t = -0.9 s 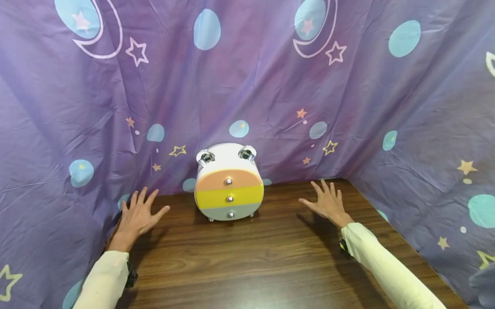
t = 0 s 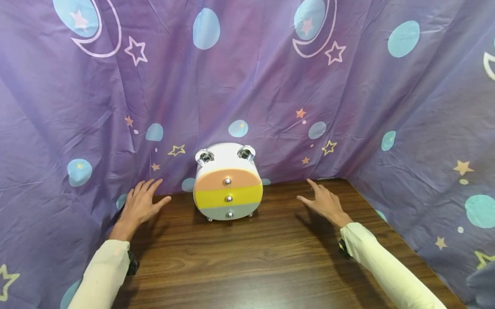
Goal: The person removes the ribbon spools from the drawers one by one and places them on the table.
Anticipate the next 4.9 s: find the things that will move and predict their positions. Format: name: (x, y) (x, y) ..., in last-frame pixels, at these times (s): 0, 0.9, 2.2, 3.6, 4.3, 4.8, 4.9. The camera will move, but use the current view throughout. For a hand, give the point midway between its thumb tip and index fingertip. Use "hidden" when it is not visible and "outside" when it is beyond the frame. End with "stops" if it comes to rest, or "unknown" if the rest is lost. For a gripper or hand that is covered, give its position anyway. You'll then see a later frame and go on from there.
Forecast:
left hand: (175, 187) (190, 168) (208, 158) stops
right hand: (309, 187) (293, 181) (252, 181) (237, 182) stops

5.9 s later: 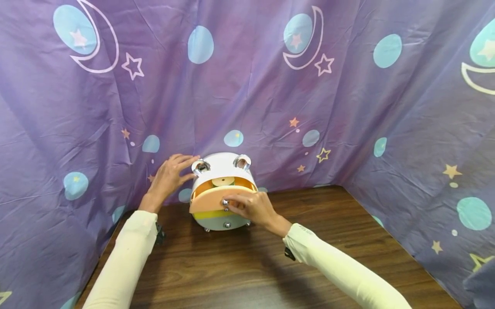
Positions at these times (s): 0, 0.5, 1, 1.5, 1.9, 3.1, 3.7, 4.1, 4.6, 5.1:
orange drawer with silver knob: (221, 197) (222, 202) (221, 207) (222, 211) (224, 214) stops
green ribbon spool with white ends: (223, 182) (223, 182) (223, 182) (223, 182) (223, 182) (223, 182) (223, 182) (223, 182) (219, 199) (219, 199)
right hand: (233, 202) (234, 207) (234, 211) (236, 216) (236, 219) (240, 200) (241, 189) (237, 189) (236, 195) (234, 193)

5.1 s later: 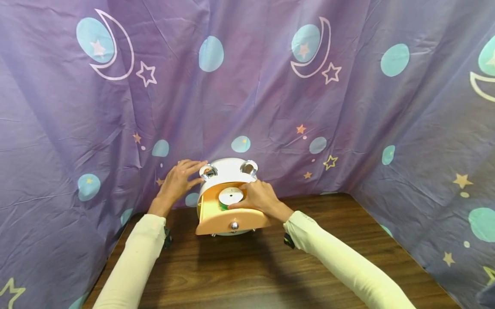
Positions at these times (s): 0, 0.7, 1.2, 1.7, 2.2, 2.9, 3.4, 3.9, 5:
green ribbon spool with white ends: (230, 198) (233, 198) (242, 195) (254, 193) (273, 191) (294, 206) (299, 217) (301, 222) (301, 225)
right hand: (241, 198) (242, 195) (251, 193) (262, 190) (281, 189) (301, 204) (305, 214) (307, 219) (307, 222)

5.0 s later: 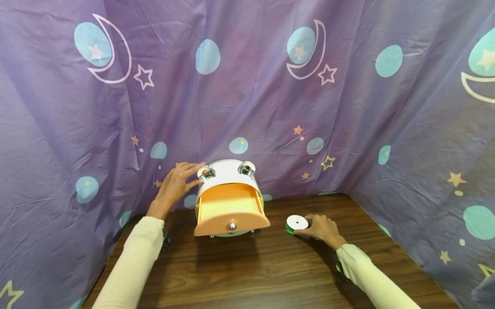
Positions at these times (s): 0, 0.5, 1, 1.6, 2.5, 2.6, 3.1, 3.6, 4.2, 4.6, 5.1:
right hand: (305, 223) (309, 217) (302, 207) (286, 199) (263, 203) (260, 205) (249, 214) (242, 222) (241, 225) (240, 224) (240, 220)

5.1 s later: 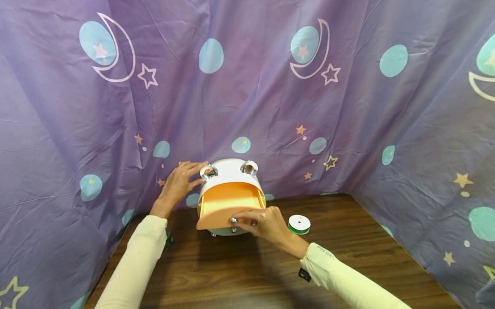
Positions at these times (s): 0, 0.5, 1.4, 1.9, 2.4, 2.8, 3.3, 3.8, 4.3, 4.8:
orange drawer with silver knob: (230, 213) (231, 208) (230, 201) (230, 198) (229, 195) stops
right hand: (242, 219) (243, 214) (243, 204) (242, 200) (241, 197) (241, 196) (240, 196) (244, 200) (240, 210) (240, 212)

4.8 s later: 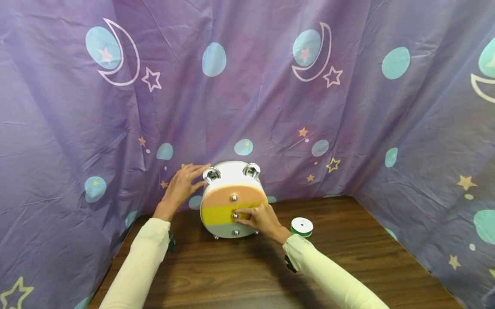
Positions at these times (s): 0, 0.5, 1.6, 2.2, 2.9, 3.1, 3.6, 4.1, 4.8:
yellow drawer with silver knob: (233, 215) (233, 214) (233, 213) (234, 213) (235, 217) (235, 218) (236, 222) (237, 225) (237, 230)
right hand: (243, 214) (241, 215) (242, 214) (242, 214) (244, 219) (244, 221) (245, 224) (246, 229) (246, 235)

